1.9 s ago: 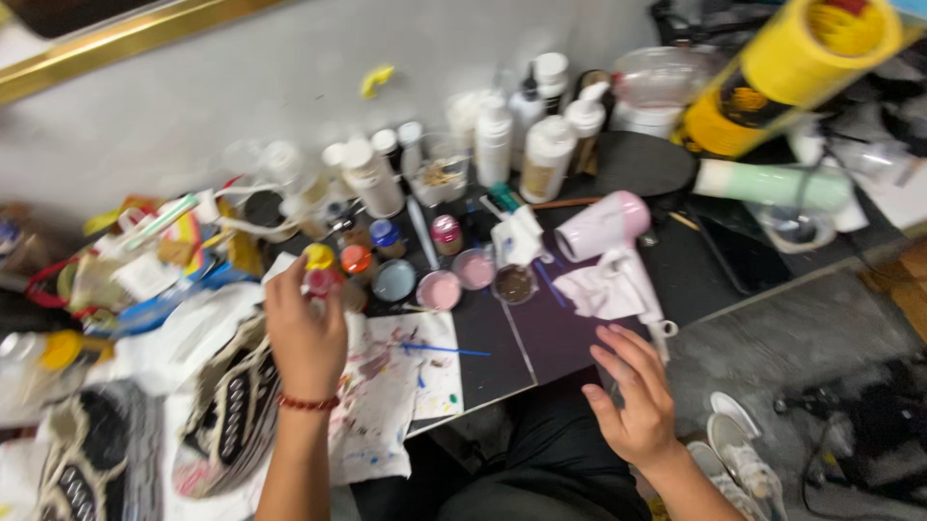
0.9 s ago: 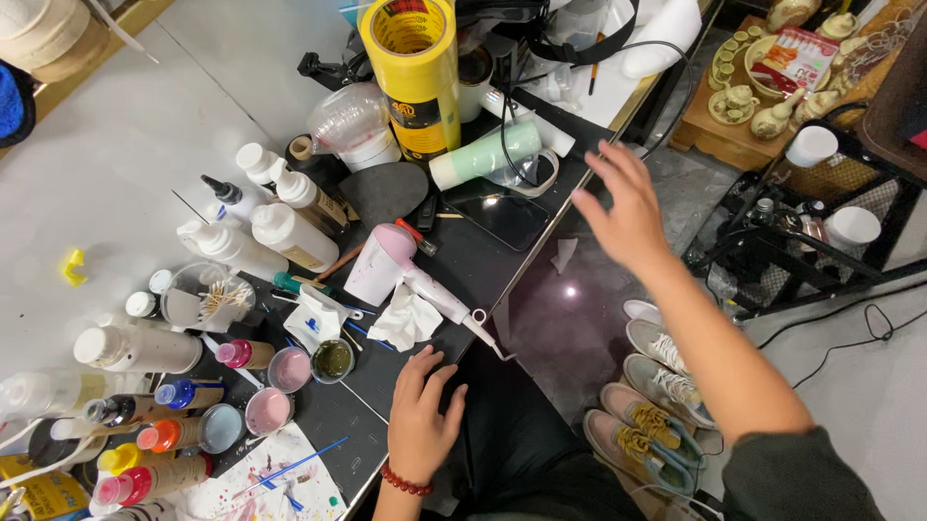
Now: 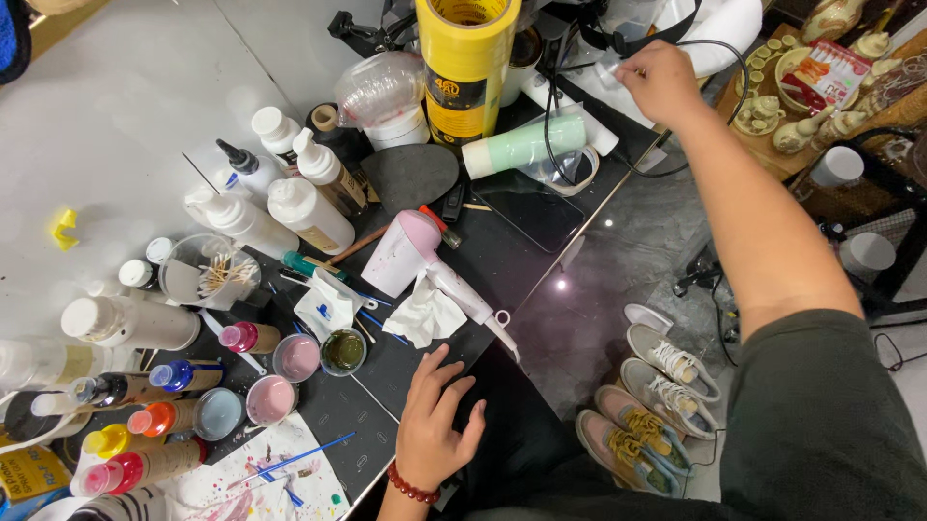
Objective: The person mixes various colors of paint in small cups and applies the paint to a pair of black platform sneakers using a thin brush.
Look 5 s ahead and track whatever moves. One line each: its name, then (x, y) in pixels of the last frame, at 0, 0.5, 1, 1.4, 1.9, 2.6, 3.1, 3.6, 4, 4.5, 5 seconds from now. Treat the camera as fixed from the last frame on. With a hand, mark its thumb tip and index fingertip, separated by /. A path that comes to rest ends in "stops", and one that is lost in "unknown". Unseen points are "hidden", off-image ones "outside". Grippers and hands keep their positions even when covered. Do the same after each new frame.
clear plastic mixing cup: hidden (500, 277) (475, 388) (469, 383) (463, 392) (449, 390) (391, 473) (364, 510) (352, 504) (345, 497) (362, 474)
cup with white paint and cotton swabs: (611, 74) (489, 278) (439, 407) (429, 374) (463, 361) (546, 243) (634, 88) hidden hidden hidden hidden
black paint bottle: (123, 388) (123, 388) (123, 388) (123, 388) (123, 388) (123, 388) (123, 388) (123, 388) (123, 388) (131, 390) (413, 355)
left hand: (479, 405)/(470, 385) (482, 399)/(436, 354) (497, 398)/(465, 350) (494, 401)/(461, 351) (485, 404)/(457, 362) (478, 407)/(449, 357) (429, 481)/(381, 445) (388, 516)/(331, 493) (377, 520)/(315, 499) (365, 508)/(312, 490) (383, 488)/(325, 466)
right hand: (618, 75)/(622, 71) (548, 292)/(534, 285) (520, 423)/(492, 410) (519, 381)/(486, 371) (536, 373)/(512, 360) (592, 256)/(585, 253) (646, 98)/(640, 93) (487, 220)/(487, 210) (151, 412)/(94, 376) (141, 380)/(115, 358) (411, 351)/(402, 320)

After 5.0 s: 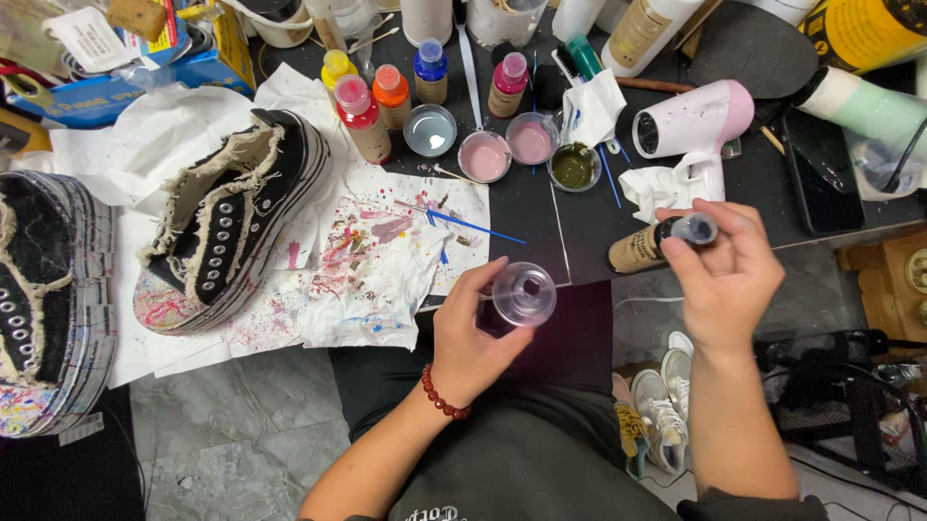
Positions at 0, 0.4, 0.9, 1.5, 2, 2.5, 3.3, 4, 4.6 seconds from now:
clear plastic mixing cup: (523, 294) (540, 266) stops
black paint bottle: (655, 243) (651, 250) (632, 288) (587, 355) (571, 367) (626, 265) (609, 238) stops
left hand: (527, 319)/(501, 260) (540, 296)/(521, 228) (572, 314)/(551, 257) (576, 354)/(587, 330) (540, 334)/(552, 326) (480, 323)/(487, 309) (502, 377)/(505, 364) (507, 381)/(510, 364) (513, 384)/(514, 367)
right hand: (666, 239)/(695, 206) (639, 260)/(673, 215) (597, 304)/(621, 254) (560, 363)/(587, 311) (550, 384)/(580, 324) (639, 286)/(618, 239) (593, 239)/(581, 235) stops

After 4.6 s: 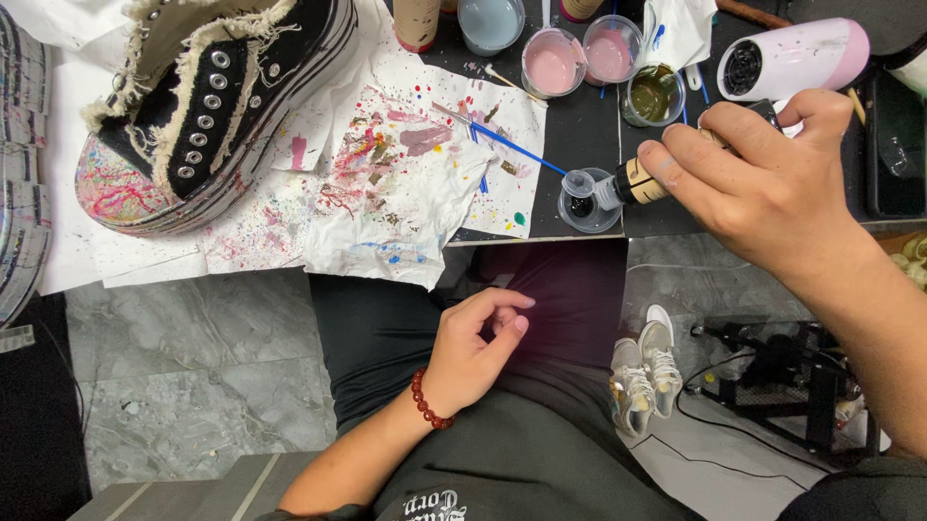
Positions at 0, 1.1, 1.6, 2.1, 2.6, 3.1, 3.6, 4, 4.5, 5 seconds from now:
black paint bottle: (678, 162) (683, 165) (689, 157) (598, 211) (596, 208) (674, 204) (890, 64) (874, 90) stops
red paint bottle: (416, 23) (416, 23) (416, 23) (416, 23) (416, 23) (416, 23) (416, 23) outside (587, 266) (583, 315)
left hand: (523, 322)/(526, 304) (538, 298)/(546, 277) (566, 246)/(561, 190) (630, 257)/(594, 136) (627, 254)/(609, 159) (664, 272)/(690, 179) outside outside (597, 289)/(548, 163) (587, 344)/(545, 248)
right hand: (671, 159)/(657, 149) (674, 190)/(680, 141) (647, 185)/(677, 123) (559, 248)/(580, 201) (560, 251)/(573, 220) (620, 227)/(666, 174) (842, 76)/(905, 57) (875, 127)/outside (667, 218)/(598, 173) (639, 285)/(595, 246)

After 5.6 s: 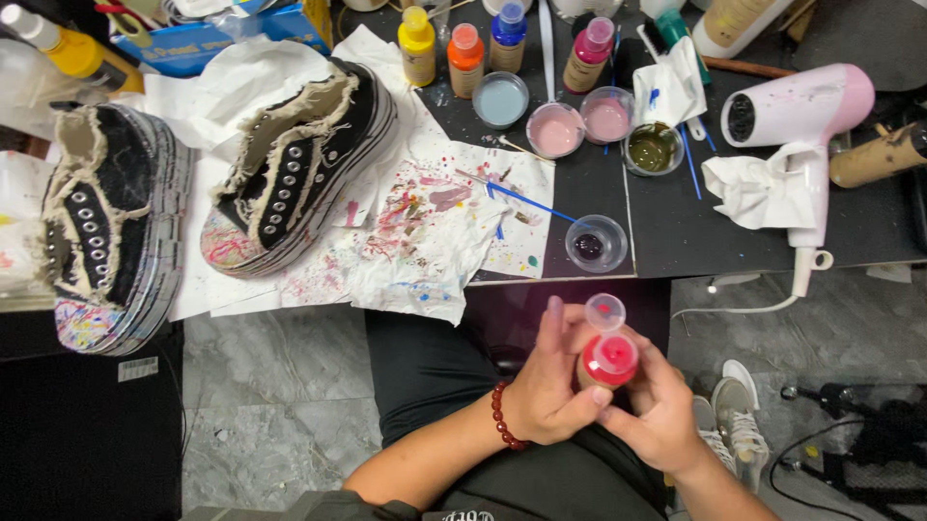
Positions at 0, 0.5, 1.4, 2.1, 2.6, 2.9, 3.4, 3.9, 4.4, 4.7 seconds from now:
red paint bottle: (605, 362) (720, 315) (749, 197) stops
thin blue paintbrush: (521, 198) (521, 198) (521, 198) (496, 159) (512, 82) (479, 80) (503, 56) (528, 37) (522, 41) (520, 48)
left hand: (608, 393)/(557, 300) (583, 382)/(585, 324) (492, 348)/(482, 322) (453, 355)/(447, 333) (440, 342)/(431, 320) (428, 341)/(419, 320) (429, 272)/(413, 242) (512, 131)/(483, 55) (509, 124)/(481, 60) (505, 124)/(478, 58)
right hand: (601, 407)/(619, 331) (679, 323)/(718, 287) (657, 234)/(667, 223) (552, 170)/(544, 157) (554, 77)/(553, 63) (521, 69)/(524, 60) (505, 48)/(513, 63) (518, 36)/(526, 52) stops

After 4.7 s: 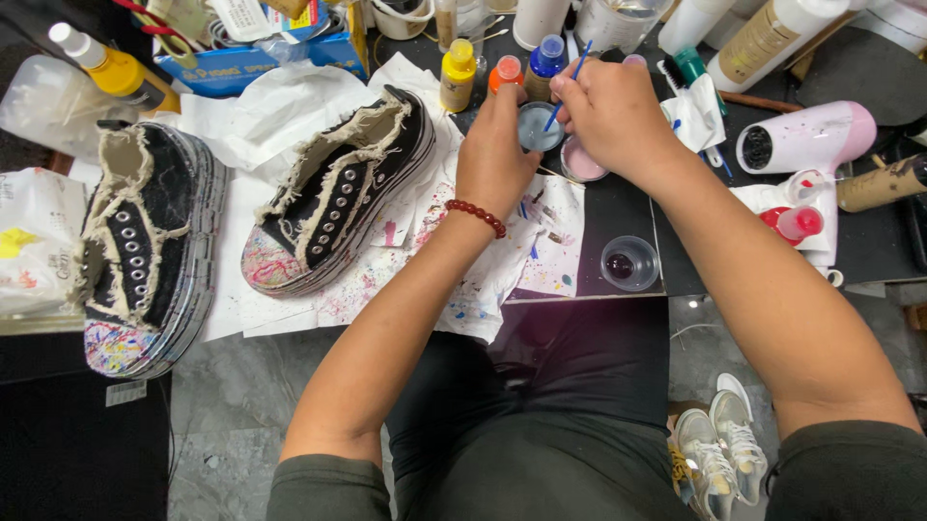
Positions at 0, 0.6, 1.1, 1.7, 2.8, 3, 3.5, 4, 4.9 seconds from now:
left hand: (537, 155)/(518, 94) (534, 153)/(515, 105) (526, 154)/(509, 104) (528, 146)/(513, 109) (531, 156)/(509, 118) stops
right hand: (556, 76)/(557, 90) (551, 75)/(553, 89) (546, 82)/(552, 101) (550, 78)/(557, 100) (558, 57)/(563, 92) (565, 54)/(568, 88) (581, 36)/(574, 71) (560, 76)/(559, 92) (580, 54)/(575, 78)

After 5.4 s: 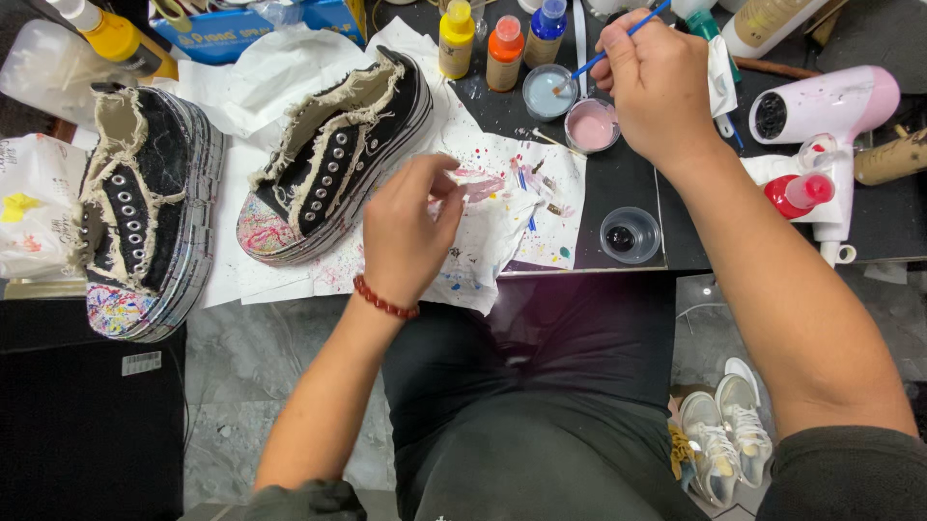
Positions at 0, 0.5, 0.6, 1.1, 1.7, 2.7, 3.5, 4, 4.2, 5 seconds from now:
thin blue paintbrush: (608, 51) (558, 203) (532, 253) (560, 246) (594, 222) (594, 192) (515, 224) (546, 254) (546, 231) (521, 255)
paint-stained tissue: (481, 239) (481, 239) (453, 253) (440, 266) (441, 251) (435, 229) (420, 239) (435, 234) (439, 234) (455, 233)
left hand: (459, 195)/(452, 171) (440, 314)/(433, 313) (452, 313)/(447, 304) (445, 306)/(423, 303) (431, 278)/(411, 254) (405, 233)/(401, 223) (383, 262)/(378, 232) (382, 265)/(377, 241) (412, 260)/(392, 232) (436, 264)/(397, 223)
right hand: (618, 28)/(608, 50) (560, 204)/(549, 206) (534, 251)/(526, 243) (553, 240)/(543, 242) (605, 211)/(583, 215) (598, 179)/(580, 191) (543, 212)/(511, 214) (560, 247)/(538, 243) (544, 221)/(527, 227) (530, 262)/(517, 254)

